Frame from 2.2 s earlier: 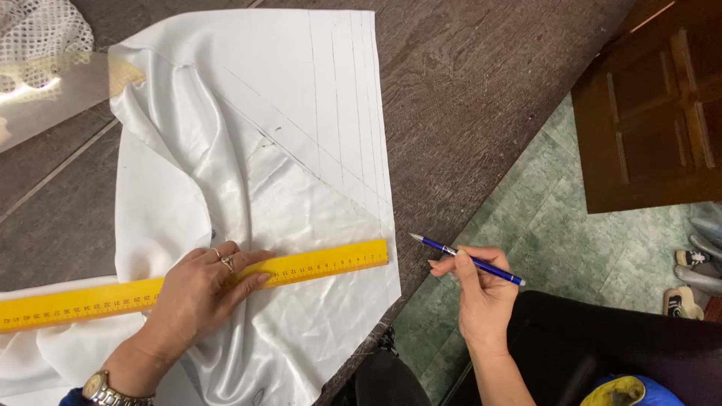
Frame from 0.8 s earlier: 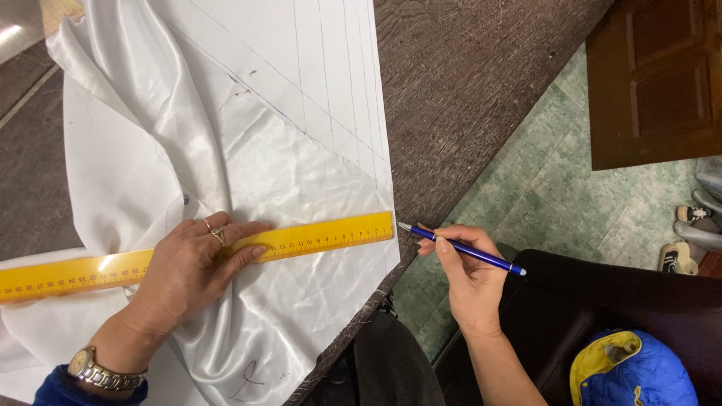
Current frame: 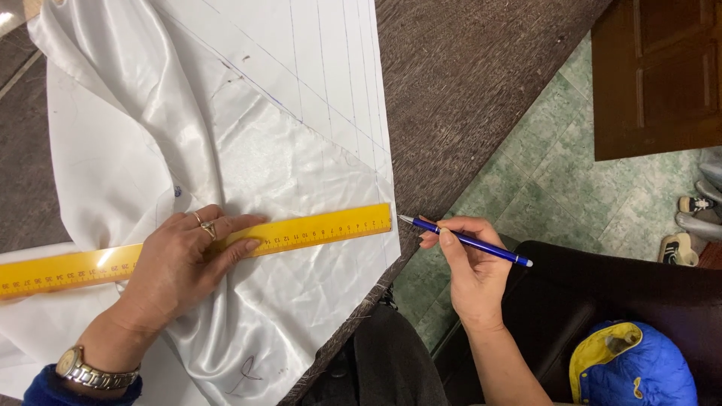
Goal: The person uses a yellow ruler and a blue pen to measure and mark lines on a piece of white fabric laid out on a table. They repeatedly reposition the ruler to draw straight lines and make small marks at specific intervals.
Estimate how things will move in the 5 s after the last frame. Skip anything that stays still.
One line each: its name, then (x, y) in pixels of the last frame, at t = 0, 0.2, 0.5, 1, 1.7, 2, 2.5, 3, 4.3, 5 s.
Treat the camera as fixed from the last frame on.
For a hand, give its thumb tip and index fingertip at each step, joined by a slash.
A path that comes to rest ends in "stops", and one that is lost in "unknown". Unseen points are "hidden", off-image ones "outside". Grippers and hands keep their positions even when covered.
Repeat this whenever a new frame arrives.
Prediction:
blue pen: (466, 240) (466, 240) (467, 239) (465, 239) (460, 249) (442, 257) (429, 257) (427, 256) (429, 256) (407, 265)
right hand: (445, 233)/(443, 229) (445, 233)/(443, 228) (446, 232)/(444, 228) (445, 232)/(442, 227) (440, 240)/(435, 238) (415, 250)/(410, 245) (401, 252)/(398, 243) (400, 252)/(396, 243) (402, 251)/(398, 244) (385, 262)/(379, 249)

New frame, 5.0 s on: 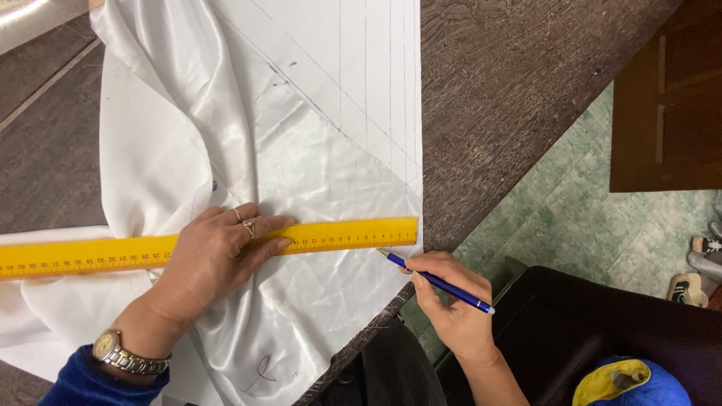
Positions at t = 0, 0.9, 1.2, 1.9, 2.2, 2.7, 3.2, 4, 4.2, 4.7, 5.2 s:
yellow ruler: (205, 248) (205, 247) (205, 248) (204, 247) (203, 247) (204, 247) (204, 248) (191, 239) (179, 261) (207, 227) (339, 96)
blue pen: (437, 281) (432, 280) (437, 281) (420, 280) (417, 279) (415, 278) (415, 278) (522, 232) (541, 193) outside outside
left hand: (283, 241)/(292, 217) (282, 241)/(290, 217) (283, 241)/(290, 218) (282, 240)/(291, 216) (284, 242)/(293, 217) (284, 241)/(291, 217) (283, 240)/(291, 217) (287, 227)/(295, 198) (309, 230)/(316, 196) (163, 277)/(171, 228) (266, 346)/(239, 329)
right hand: (414, 276)/(409, 262) (412, 275)/(405, 263) (414, 275)/(407, 264) (398, 275)/(394, 266) (397, 274)/(392, 266) (396, 273)/(389, 265) (396, 274)/(390, 264) (512, 239)/(503, 206) (506, 206)/(519, 163) outside outside

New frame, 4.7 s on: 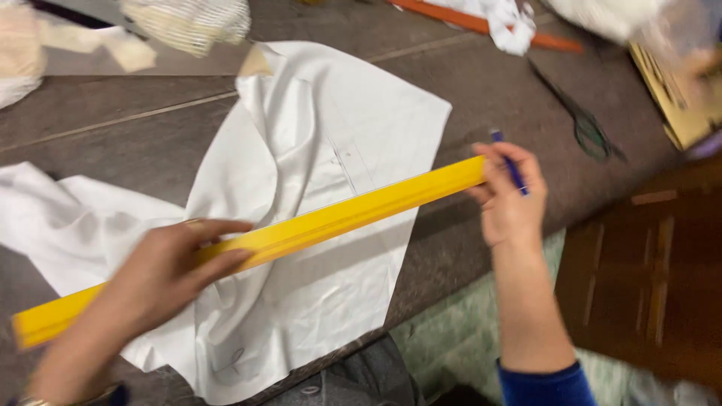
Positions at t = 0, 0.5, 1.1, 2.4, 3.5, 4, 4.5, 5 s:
yellow ruler: (276, 239) (373, 194) (386, 209) stops
blue pen: (510, 164) (509, 54) (461, 58) (460, 66) stops
left hand: (245, 258)/(253, 231) (266, 333)/(248, 316) (333, 364)/(324, 364) (343, 344)/(343, 347) (339, 340)/(342, 347) stops
right hand: (484, 163)/(496, 149) (485, 58)/(494, 47) (447, 68)/(446, 66) (447, 73)/(447, 72) stops

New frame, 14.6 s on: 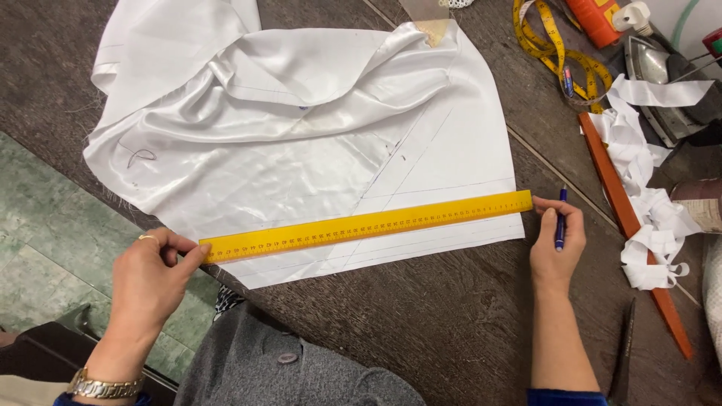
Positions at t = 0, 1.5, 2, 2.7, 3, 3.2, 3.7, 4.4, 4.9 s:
blue pen: (561, 217) (518, 218) (508, 217) (496, 210) stops
left hand: (204, 249)/(196, 258) (245, 245)/(274, 248) (241, 245)/(266, 246) (248, 244)/(274, 241) (253, 243)/(288, 236) (264, 241)/(308, 230) (264, 240)/(319, 227) (261, 238)/(320, 229) (253, 241)/(319, 229)
right hand: (551, 210)/(544, 205) (505, 213)/(499, 211) (490, 212)/(490, 208) (446, 220)/(481, 209) stops

